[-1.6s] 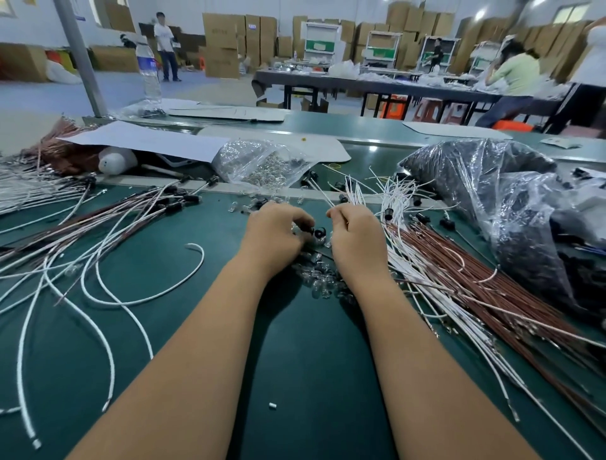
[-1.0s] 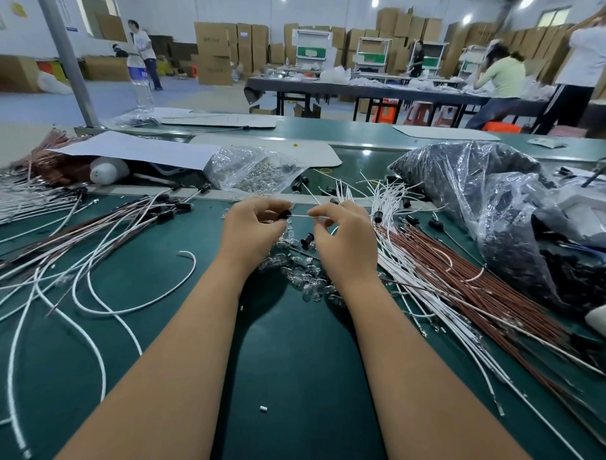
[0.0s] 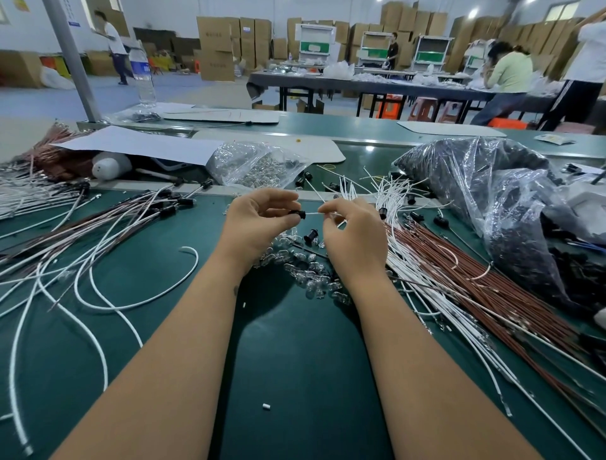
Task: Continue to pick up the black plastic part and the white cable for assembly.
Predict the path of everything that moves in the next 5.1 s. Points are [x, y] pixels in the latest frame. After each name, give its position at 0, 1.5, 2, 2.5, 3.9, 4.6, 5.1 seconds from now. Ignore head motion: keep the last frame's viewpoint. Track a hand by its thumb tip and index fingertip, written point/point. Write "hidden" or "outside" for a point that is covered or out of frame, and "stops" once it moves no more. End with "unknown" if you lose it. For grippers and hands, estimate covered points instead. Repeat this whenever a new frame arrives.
black plastic socket: [298, 214] [296, 211] [295, 210] [298, 212] [295, 220] [303, 217] [341, 205]
white cable: [417, 283] [417, 283] [418, 280] [418, 280] [414, 279] [410, 278] [291, 196]
left hand: [298, 220]/[297, 197] [297, 217]/[295, 195] [297, 216]/[292, 191] [297, 212]/[292, 195] [302, 207]/[286, 215] [292, 206]/[296, 213] [198, 187]/[200, 187]
right hand: [329, 212]/[318, 207] [324, 216]/[314, 213] [320, 210]/[312, 213] [313, 214]/[314, 214] [311, 220]/[304, 189] [318, 214]/[305, 201] [345, 207]/[345, 205]

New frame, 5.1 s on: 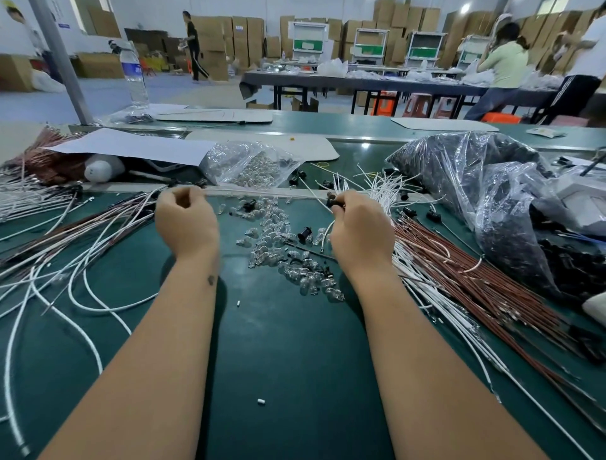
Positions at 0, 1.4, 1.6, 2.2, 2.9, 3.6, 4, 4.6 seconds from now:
black plastic socket: [334, 202] [304, 214] [299, 212] [293, 207] [303, 211] [292, 203] [293, 205] [296, 209]
white cable: [284, 194] [177, 240] [168, 239] [164, 237] [164, 238] [156, 233] stops
thin brown wire: [311, 251] [311, 251] [311, 251] [311, 251] [311, 251] [305, 248] [322, 222] [316, 212]
left hand: [191, 187]/[193, 187] [285, 209]/[292, 207] [287, 205]/[289, 209] [282, 203]/[285, 210] [295, 207]/[297, 211] [282, 200]/[288, 203] [287, 204]/[287, 203] [287, 205]/[288, 209]
right hand: [338, 204]/[338, 202] [308, 216]/[306, 217] [307, 215]/[305, 205] [317, 203]/[314, 205] [315, 205]/[309, 211] [325, 244]/[318, 249] [334, 205]/[331, 208] [324, 211]/[311, 208]

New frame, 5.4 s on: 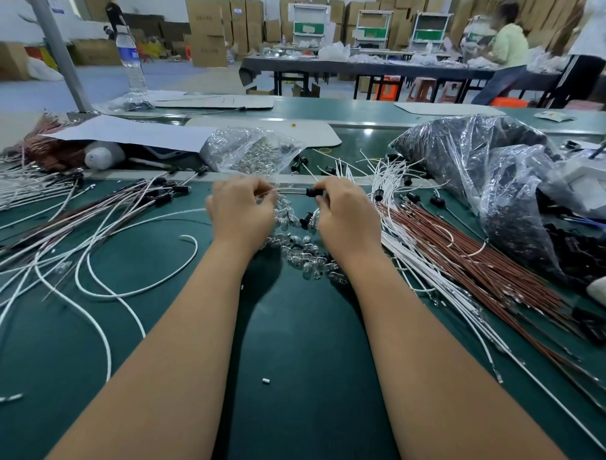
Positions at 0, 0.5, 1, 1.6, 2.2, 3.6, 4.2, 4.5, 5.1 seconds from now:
black plastic socket: [313, 192] [306, 194] [307, 195] [304, 195] [304, 194] [301, 191] [303, 193] [292, 183] [274, 191]
thin brown wire: [284, 192] [283, 196] [216, 216] [211, 223] [206, 230] [201, 230] [195, 239] [191, 239] hidden
left hand: [272, 191]/[271, 190] [291, 195]/[295, 187] [291, 196]/[293, 196] [291, 200]/[296, 199] [293, 199]/[293, 203] [293, 199]/[291, 202] [296, 204]/[301, 199] [284, 194]/[292, 190] [281, 195]/[286, 195]
right hand: [322, 194]/[316, 187] [312, 196]/[306, 190] [311, 197]/[305, 189] [316, 194]/[314, 197] [321, 187]/[318, 193] [311, 193]/[306, 197] [308, 191]/[310, 193] [335, 188]/[335, 209] [318, 213]/[316, 215]

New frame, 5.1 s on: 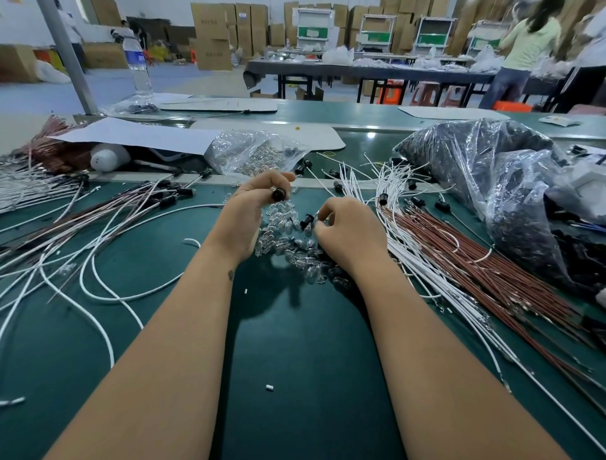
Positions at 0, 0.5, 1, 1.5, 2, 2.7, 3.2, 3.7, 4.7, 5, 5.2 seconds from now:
black plastic socket: [278, 194] [290, 184] [305, 197] [305, 204] [307, 207] [307, 211] [311, 198] [224, 152] [243, 188] [251, 187] [271, 181]
white cable: [156, 214] [157, 209] [157, 205] [158, 207] [158, 206] [157, 209] [154, 212] [109, 227] [126, 227] [125, 225] [122, 231]
thin brown wire: hidden hidden hidden [216, 212] [210, 214] [214, 216] [211, 223] hidden hidden hidden hidden
small clear bulb: hidden [328, 191] [320, 195] [318, 202] [318, 206] [316, 210] [321, 197] [235, 148] hidden hidden hidden
left hand: [286, 198]/[291, 198] [275, 193]/[290, 193] [293, 199]/[295, 203] [295, 204]/[299, 208] [300, 208]/[302, 210] [301, 212]/[303, 214] [302, 200]/[306, 201] [182, 169]/[174, 157] [252, 223]/[236, 223] [208, 213]/[213, 215] [226, 186]/[231, 188]
right hand: [322, 217]/[320, 218] [325, 191]/[321, 185] [328, 191]/[324, 189] [317, 198]/[315, 199] [318, 202]/[319, 205] [316, 208]/[317, 210] [321, 198]/[318, 195] [343, 183]/[340, 179] [344, 212]/[337, 211] [341, 205]/[334, 201] [286, 190]/[283, 209]

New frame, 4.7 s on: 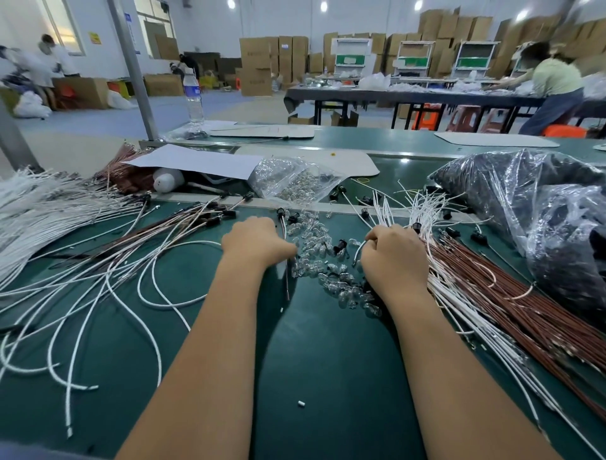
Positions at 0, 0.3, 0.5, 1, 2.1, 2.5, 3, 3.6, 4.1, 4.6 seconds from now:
black plastic socket: [281, 212] [289, 212] [308, 208] hidden [254, 223] stops
white cable: [180, 244] [180, 242] [178, 247] [139, 253] [162, 251] stops
white cable: hidden hidden hidden hidden hidden hidden [440, 280] [460, 297] [452, 299] [453, 299]
left hand: [288, 246]/[274, 244] [250, 234]/[253, 236] [268, 212]/[271, 214] [242, 196]/[247, 213] [353, 234]/[363, 233] [337, 227]/[350, 227] [323, 232]/[356, 192] [318, 213]/[321, 212] [336, 226]/[338, 218] [334, 221]/[329, 229]
right hand: [376, 240]/[369, 238] [373, 233]/[367, 228] [322, 218]/[318, 235] [370, 158]/[354, 166] [388, 242]/[398, 249] [396, 245]/[397, 248] [376, 216]/[370, 217] [433, 224]/[424, 206] [352, 225]/[340, 226] [353, 221]/[350, 224]

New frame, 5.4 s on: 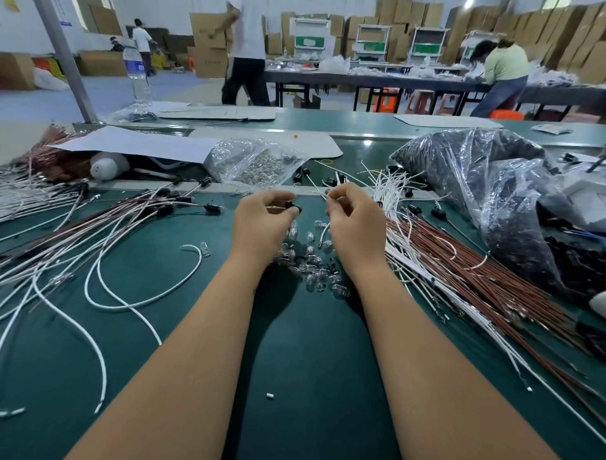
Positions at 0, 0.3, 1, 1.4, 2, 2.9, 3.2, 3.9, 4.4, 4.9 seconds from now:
black plastic socket: [294, 208] [299, 198] [296, 203] [297, 208] [303, 206] [307, 207] [304, 206] [349, 190] [318, 199] [319, 199]
white cable: [417, 268] [415, 268] [416, 273] [417, 274] [415, 274] [414, 274] [411, 271] [290, 187] [227, 232] [187, 230]
left hand: [296, 209]/[296, 198] [296, 204]/[295, 194] [295, 199]/[294, 202] [294, 195]/[296, 209] [302, 215]/[300, 191] [308, 220]/[306, 194] [305, 217]/[303, 199] [228, 187]/[233, 181] [290, 196]/[298, 197] [284, 208]/[302, 172]
right hand: [330, 199]/[325, 201] [326, 199]/[319, 201] [319, 206]/[310, 207] [323, 207]/[314, 208] [329, 206]/[316, 189] [326, 206]/[320, 191] [317, 205]/[307, 198] [367, 202]/[355, 192] [333, 209]/[321, 197] [333, 206]/[323, 195]

